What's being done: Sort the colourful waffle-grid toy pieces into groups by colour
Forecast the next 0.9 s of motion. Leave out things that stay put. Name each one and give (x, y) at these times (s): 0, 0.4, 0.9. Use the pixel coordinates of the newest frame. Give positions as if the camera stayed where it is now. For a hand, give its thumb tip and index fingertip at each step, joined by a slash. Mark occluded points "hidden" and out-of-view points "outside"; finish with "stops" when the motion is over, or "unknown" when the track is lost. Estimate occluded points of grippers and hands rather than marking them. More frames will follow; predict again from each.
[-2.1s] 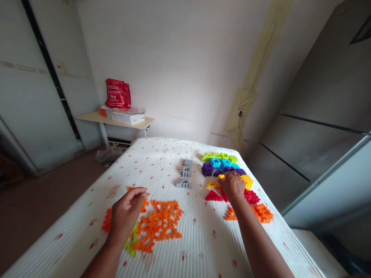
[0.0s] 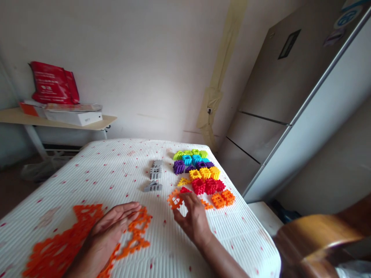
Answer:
orange square window piece: (175, 200) (216, 200) (216, 200)
right hand: (178, 210)/(178, 197) (220, 206)/(218, 199) (221, 204)/(219, 204)

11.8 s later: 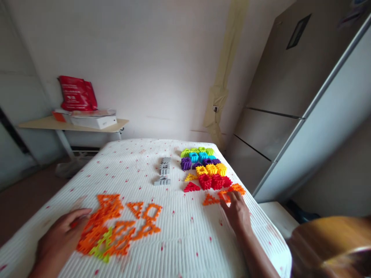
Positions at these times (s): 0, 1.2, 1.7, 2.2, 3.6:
orange square frame piece: (152, 212) (198, 197) (225, 195) (221, 195) (221, 195)
orange triangle piece: (148, 229) (148, 229) (148, 229) (148, 229) (209, 198)
right hand: (223, 198)/(224, 195) (200, 204)/(201, 194) (227, 198)/(228, 193) (213, 200)/(212, 196) (214, 198)/(209, 196)

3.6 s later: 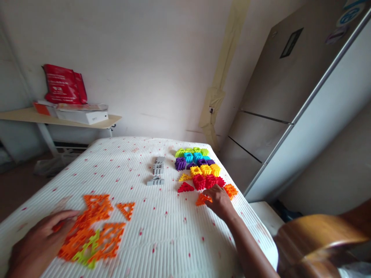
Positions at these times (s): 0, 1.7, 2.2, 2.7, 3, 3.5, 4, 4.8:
orange triangle piece: (203, 199) (193, 200) (193, 200) (193, 200) hidden hidden hidden hidden
orange triangle piece: (126, 209) hidden (153, 211) (150, 214) (180, 199) (192, 200) stops
right hand: (208, 199)/(203, 196) (118, 216)/(121, 207) (160, 214)/(157, 208) (155, 218)/(152, 213) (182, 203)/(177, 197) (197, 202)/(189, 195) (195, 204)/(187, 200) (139, 225)/(128, 225)

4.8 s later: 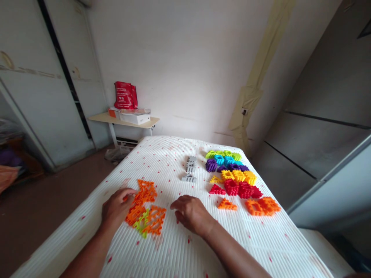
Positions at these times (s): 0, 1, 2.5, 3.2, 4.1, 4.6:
orange triangle piece: (156, 213) (216, 199) (225, 204) (228, 203) stops
orange triangle piece: (155, 226) (155, 226) (155, 226) (155, 226) (193, 221) (196, 221)
right hand: (178, 214)/(170, 211) (222, 201)/(214, 194) (225, 208)/(220, 204) (198, 217)/(193, 207) (196, 227)/(194, 217) (199, 229)/(195, 215)

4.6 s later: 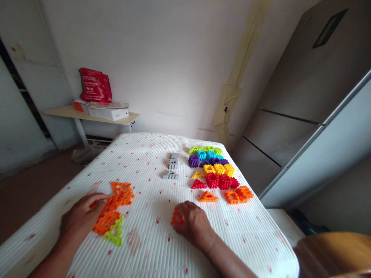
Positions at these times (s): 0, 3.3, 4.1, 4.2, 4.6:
orange triangle piece: (177, 218) hidden (208, 197) stops
bunch of orange waffle pieces: (111, 212) (111, 212) (124, 211) (127, 214) (122, 215)
left hand: (102, 199)/(106, 199) (102, 199)/(106, 199) (122, 205)/(132, 196) (124, 204)/(133, 196) (117, 192)/(126, 182)

